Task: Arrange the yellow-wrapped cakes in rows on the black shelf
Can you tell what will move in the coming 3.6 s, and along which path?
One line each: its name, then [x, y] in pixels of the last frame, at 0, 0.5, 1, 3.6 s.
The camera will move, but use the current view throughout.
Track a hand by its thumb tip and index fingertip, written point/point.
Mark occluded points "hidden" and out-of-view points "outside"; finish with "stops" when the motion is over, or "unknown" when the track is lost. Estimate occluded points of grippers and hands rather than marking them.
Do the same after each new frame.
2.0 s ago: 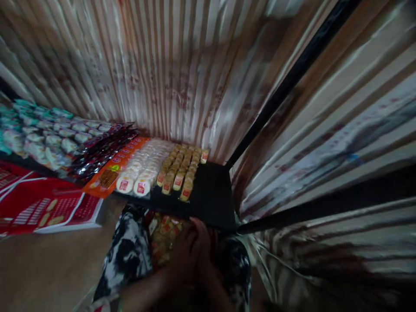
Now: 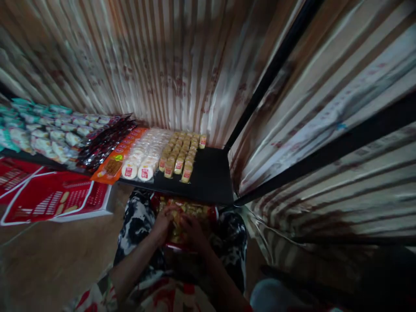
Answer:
yellow-wrapped cake: [176, 217] [186, 212] [200, 190] [202, 144]
left hand: [176, 217]/[177, 208] [182, 213]/[180, 210] [193, 191]/[196, 188] unknown

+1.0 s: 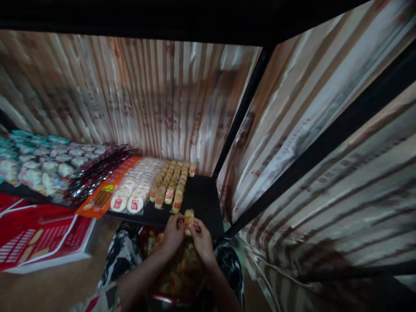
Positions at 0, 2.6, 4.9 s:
yellow-wrapped cake: [188, 220] [191, 172] [191, 172]

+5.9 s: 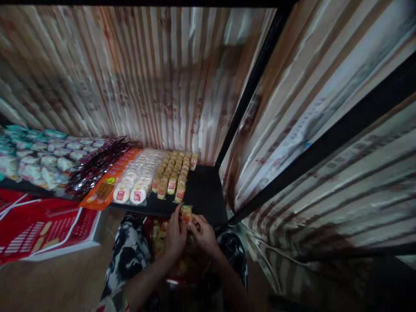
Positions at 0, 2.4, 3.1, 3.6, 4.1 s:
yellow-wrapped cake: [187, 215] [191, 166] stops
left hand: [183, 221]/[180, 207] [200, 211]/[201, 203] [161, 239]/[162, 232] [161, 238]/[161, 231] [163, 241]/[163, 230]
right hand: [190, 223]/[187, 217] [196, 203]/[192, 194] [173, 238]/[169, 232] [171, 231]/[170, 228] [170, 239]/[170, 237]

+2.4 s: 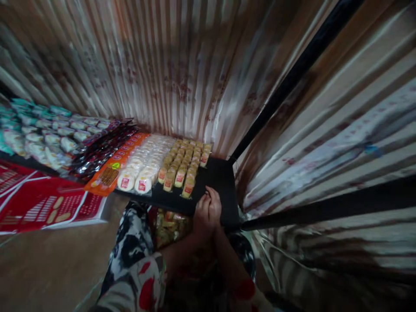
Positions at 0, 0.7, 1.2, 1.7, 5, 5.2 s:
yellow-wrapped cake: hidden hidden hidden [174, 229] [203, 164] [203, 164]
left hand: [210, 211]/[212, 201] [165, 230]/[166, 222] [165, 228]/[166, 220] [167, 232]/[168, 221] [196, 241]/[201, 230] [180, 237]/[185, 229]
right hand: [206, 200]/[202, 190] [177, 231]/[174, 224] [175, 222]/[175, 219] [175, 233]/[175, 230] [198, 231]/[191, 222] [188, 236]/[183, 227]

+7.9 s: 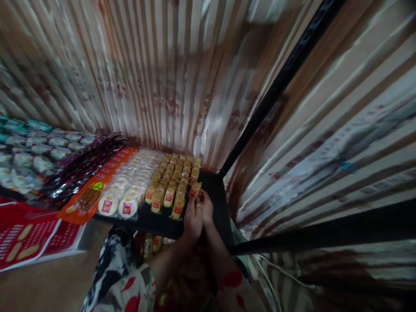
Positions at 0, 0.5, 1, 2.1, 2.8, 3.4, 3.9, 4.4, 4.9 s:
yellow-wrapped cake: hidden hidden hidden hidden [167, 262] [181, 254] [195, 216] [192, 192] [191, 189]
right hand: [196, 196]/[196, 191] [194, 194]/[192, 186] [195, 198]/[195, 188] [162, 280]/[156, 275] [173, 264]/[172, 256] [184, 262]/[184, 249] [199, 219]/[199, 212] [196, 196]/[196, 190] [194, 192]/[195, 187]

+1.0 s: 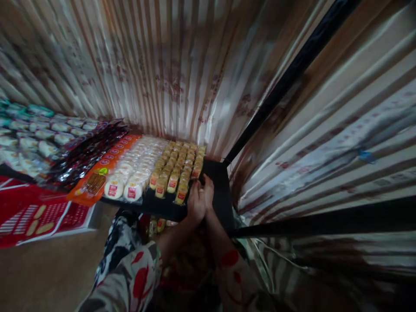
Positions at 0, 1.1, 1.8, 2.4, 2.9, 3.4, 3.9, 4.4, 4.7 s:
yellow-wrapped cake: hidden hidden [171, 242] [185, 233] [199, 201] [196, 180] stops
left hand: [201, 192]/[201, 183] [153, 255]/[158, 249] [170, 250]/[171, 238] [182, 245]/[185, 235] [195, 226]/[201, 215] [198, 198]/[196, 189] [197, 192]/[196, 184] [196, 201]/[197, 192] [193, 232]/[196, 219]
right hand: [198, 186]/[199, 176] [166, 257]/[161, 253] [176, 244]/[176, 237] [187, 243]/[187, 232] [202, 205]/[203, 199] [200, 183]/[200, 178] [198, 180]/[199, 175] [199, 188]/[202, 181] [197, 216]/[193, 207]

